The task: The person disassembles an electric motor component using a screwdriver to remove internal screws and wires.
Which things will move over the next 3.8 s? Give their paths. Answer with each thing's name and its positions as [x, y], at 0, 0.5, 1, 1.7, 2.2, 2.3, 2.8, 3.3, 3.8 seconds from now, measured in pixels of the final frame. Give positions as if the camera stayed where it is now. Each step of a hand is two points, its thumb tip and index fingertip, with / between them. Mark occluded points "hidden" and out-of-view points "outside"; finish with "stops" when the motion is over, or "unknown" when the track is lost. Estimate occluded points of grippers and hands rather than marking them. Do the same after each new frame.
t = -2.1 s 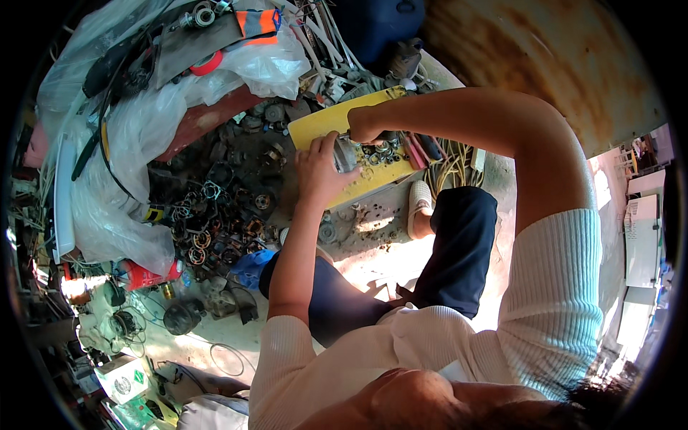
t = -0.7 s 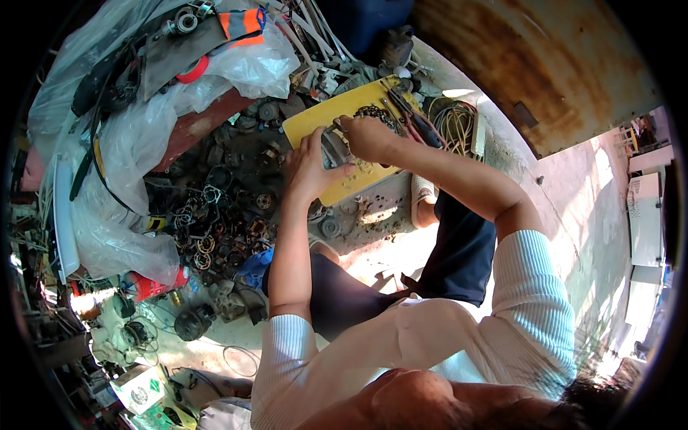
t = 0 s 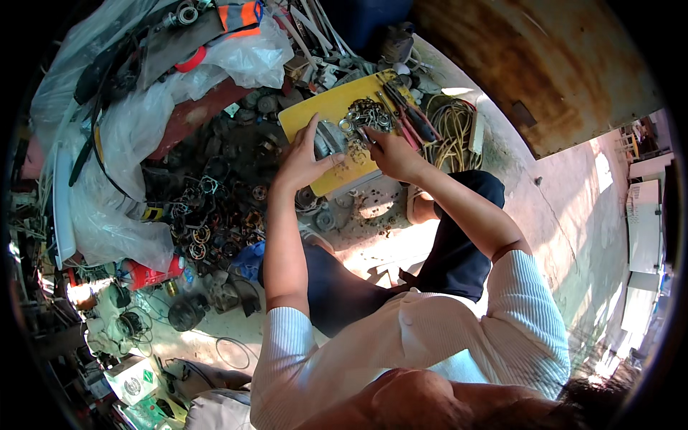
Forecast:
ratchet wrench with black handle: [364, 138] [378, 147] [359, 144] [351, 140] [357, 146] [375, 155] [355, 146] [353, 139] [370, 141]
left hand: [341, 157]/[314, 115] [343, 154]/[316, 116] [343, 149]/[320, 117] [337, 144]/[313, 119] [339, 145]/[315, 119] [337, 144]/[314, 118] [333, 141]/[316, 119] [335, 149]/[313, 125] [321, 132]/[310, 117]
right hand: [369, 146]/[362, 130] [361, 145]/[367, 154] [366, 154]/[365, 151] [359, 155]/[354, 137] [362, 155]/[357, 141] [360, 147]/[357, 149] [360, 159]/[360, 135] [359, 151]/[354, 126] [372, 148]/[367, 134]

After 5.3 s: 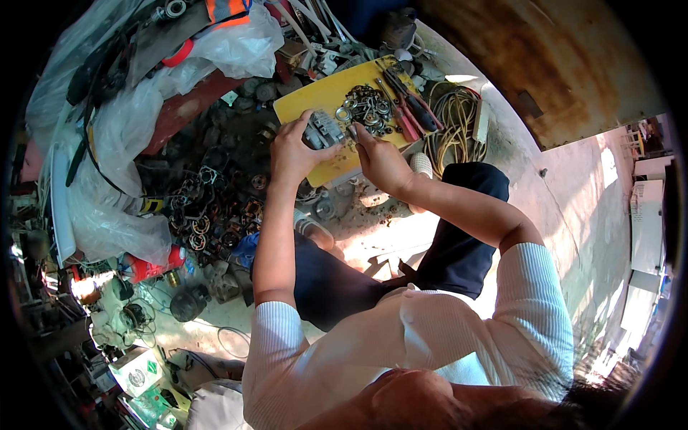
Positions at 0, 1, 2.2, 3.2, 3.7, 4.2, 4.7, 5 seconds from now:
ratchet wrench with black handle: [355, 134] [355, 135] [356, 133] [358, 125] [359, 109] [369, 129] [354, 136] [355, 134]
left hand: [337, 146]/[313, 112] [337, 147]/[312, 112] [312, 115]/[301, 106] [329, 152]/[305, 113] [333, 152]/[311, 111] [336, 151]/[308, 115] [332, 145]/[306, 111] [330, 148]/[301, 110]
right hand: [361, 148]/[357, 126] [359, 150]/[358, 124] [358, 140]/[353, 128] [345, 133]/[348, 136] [358, 126]/[352, 130] [351, 138]/[363, 140] [355, 144]/[353, 120] [350, 139]/[348, 135]

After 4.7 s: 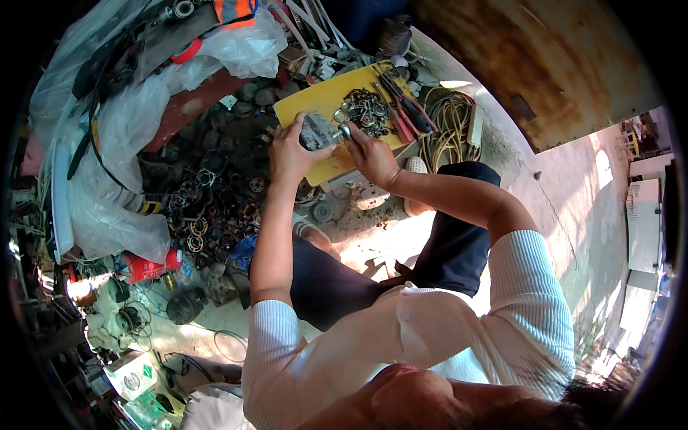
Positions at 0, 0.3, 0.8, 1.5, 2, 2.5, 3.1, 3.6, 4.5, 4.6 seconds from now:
ratchet wrench with black handle: [349, 137] [351, 134] [346, 133] [349, 92] [313, 95] stops
red-handled screwdriver: [392, 113] [392, 113] [392, 113] [392, 113] [392, 113] [392, 113] [375, 110] [371, 115] [328, 140] [324, 140]
left hand: [329, 146]/[303, 113] [326, 149]/[299, 112] [328, 148]/[305, 113] [330, 151]/[298, 114] [281, 119]/[270, 112] [274, 121]/[264, 105] [278, 121]/[272, 110] [318, 160]/[318, 118] [314, 159]/[293, 111] [315, 159]/[297, 111]
right hand: [351, 145]/[348, 122] [346, 140]/[343, 137] [347, 143]/[347, 134] [348, 96]/[352, 89] [311, 90]/[308, 86] [415, 94]/[418, 95] [400, 130]/[411, 124] [416, 133]/[410, 134] [391, 145]/[384, 140] [389, 143]/[381, 138]

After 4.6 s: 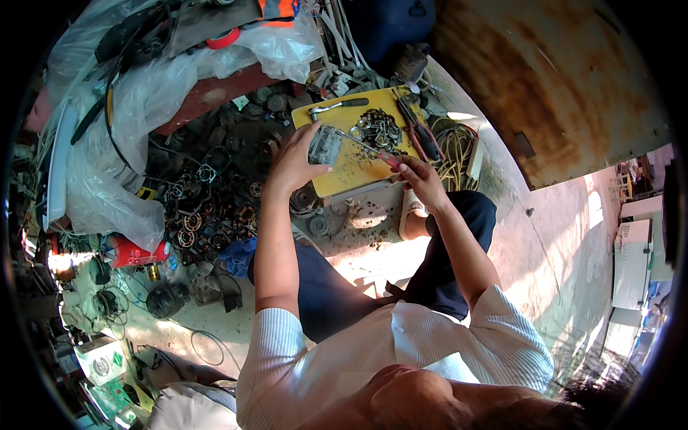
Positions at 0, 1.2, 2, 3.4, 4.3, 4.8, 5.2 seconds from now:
red-handled screwdriver: [373, 149] [363, 115] [368, 116] [374, 117] [369, 119] stops
left hand: [328, 171]/[317, 120] [330, 144]/[305, 132] [317, 133]/[313, 134] [319, 133]/[314, 132] [314, 128]/[307, 132] stops
right hand: [401, 165]/[393, 159] [396, 102]/[392, 100] [408, 105]/[401, 101] [413, 107]/[406, 101] [407, 112]/[403, 105] stops

